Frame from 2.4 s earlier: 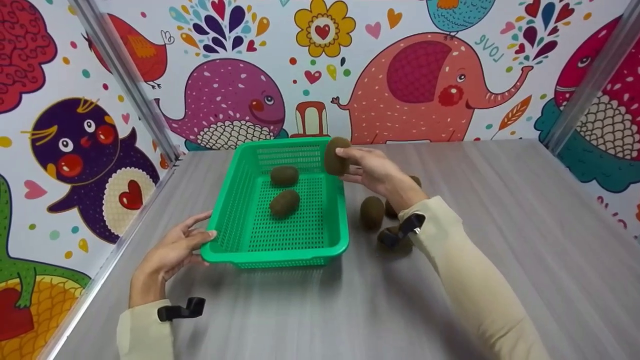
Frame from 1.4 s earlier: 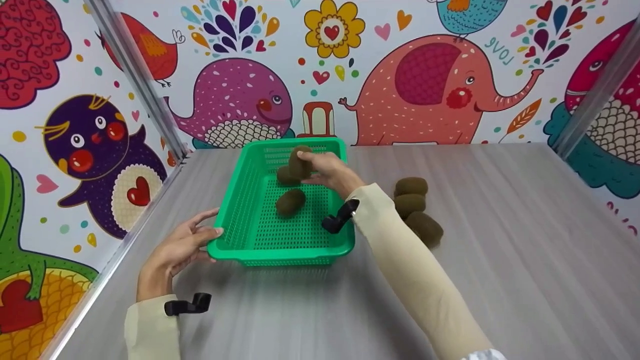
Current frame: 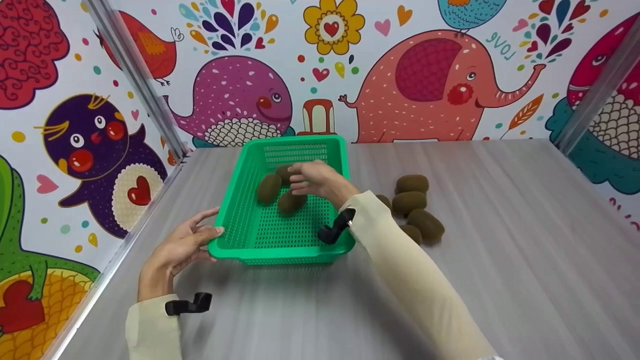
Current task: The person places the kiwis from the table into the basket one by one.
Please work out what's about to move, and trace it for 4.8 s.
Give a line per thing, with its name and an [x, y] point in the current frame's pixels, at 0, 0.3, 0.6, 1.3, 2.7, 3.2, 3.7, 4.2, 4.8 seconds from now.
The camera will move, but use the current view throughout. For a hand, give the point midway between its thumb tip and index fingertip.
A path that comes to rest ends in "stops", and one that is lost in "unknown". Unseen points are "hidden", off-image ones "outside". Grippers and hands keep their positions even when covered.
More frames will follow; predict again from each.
right hand: [293, 172] [296, 167] [305, 165] [330, 177] [404, 193] [419, 198] [425, 205] [424, 216] [421, 223]

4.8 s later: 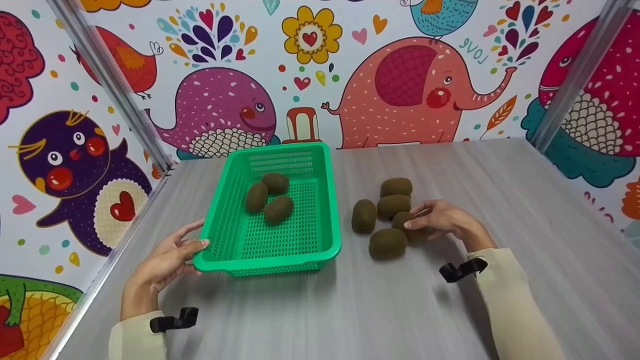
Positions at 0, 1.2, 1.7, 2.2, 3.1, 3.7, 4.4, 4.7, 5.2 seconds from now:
brown kiwi: [409, 227] [408, 212] [400, 200] [389, 195] [354, 185] [329, 165] [308, 168] [303, 172] [299, 180]
right hand: [406, 225] [405, 211] [400, 198] [390, 193] [353, 183] [326, 163] [306, 164] [301, 169] [303, 174]

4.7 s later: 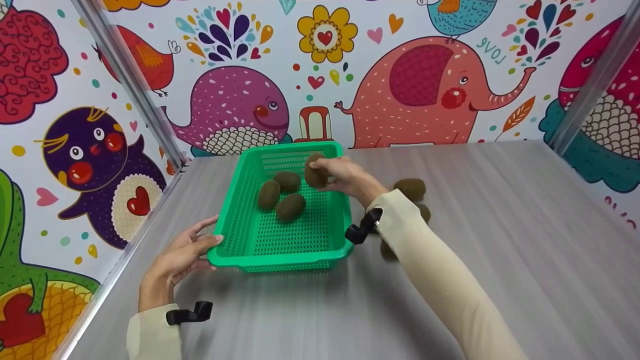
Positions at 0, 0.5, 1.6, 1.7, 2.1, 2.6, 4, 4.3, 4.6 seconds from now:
right hand: [314, 168] [315, 173] [310, 172] [309, 173] [318, 171] [337, 173] [400, 180] [406, 178] [412, 173]

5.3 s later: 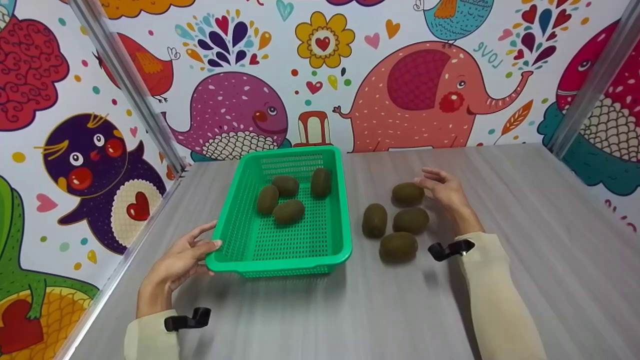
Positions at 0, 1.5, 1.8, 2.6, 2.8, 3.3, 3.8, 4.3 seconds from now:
brown kiwi: [407, 195] [407, 195] [408, 194] [409, 178] [406, 174] [391, 169] [365, 165] [342, 167]
right hand: [419, 179] [409, 194] [408, 193] [411, 177] [408, 173] [391, 168] [366, 162] [344, 164]

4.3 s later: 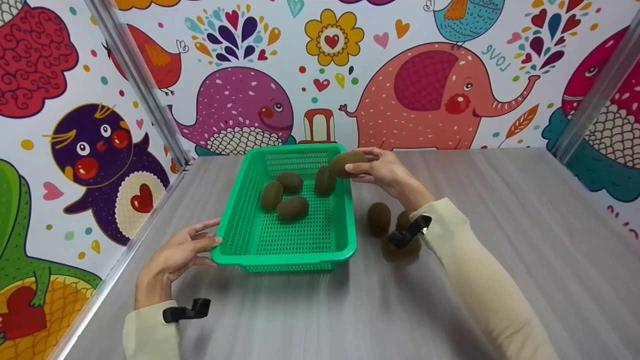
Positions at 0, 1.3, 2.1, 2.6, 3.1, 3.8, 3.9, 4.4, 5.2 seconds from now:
brown kiwi: [349, 164] [309, 171] [299, 191] stops
right hand: [350, 162] [320, 170] [317, 179] [319, 171] [335, 167] [365, 173] [370, 173] [398, 176] [423, 188]

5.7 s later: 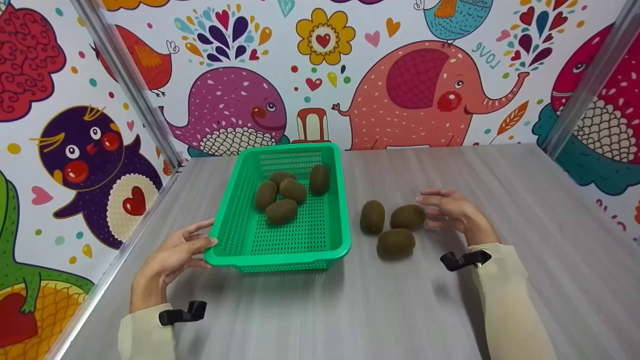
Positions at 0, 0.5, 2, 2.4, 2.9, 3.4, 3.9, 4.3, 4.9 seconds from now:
brown kiwi: [408, 218] [407, 218] [407, 213] [406, 205] [400, 200] [385, 199] [370, 193] [356, 184] [328, 179]
right hand: [416, 200] [411, 210] [407, 214] [404, 205] [396, 199] [383, 198] [368, 191] [354, 182] [330, 177]

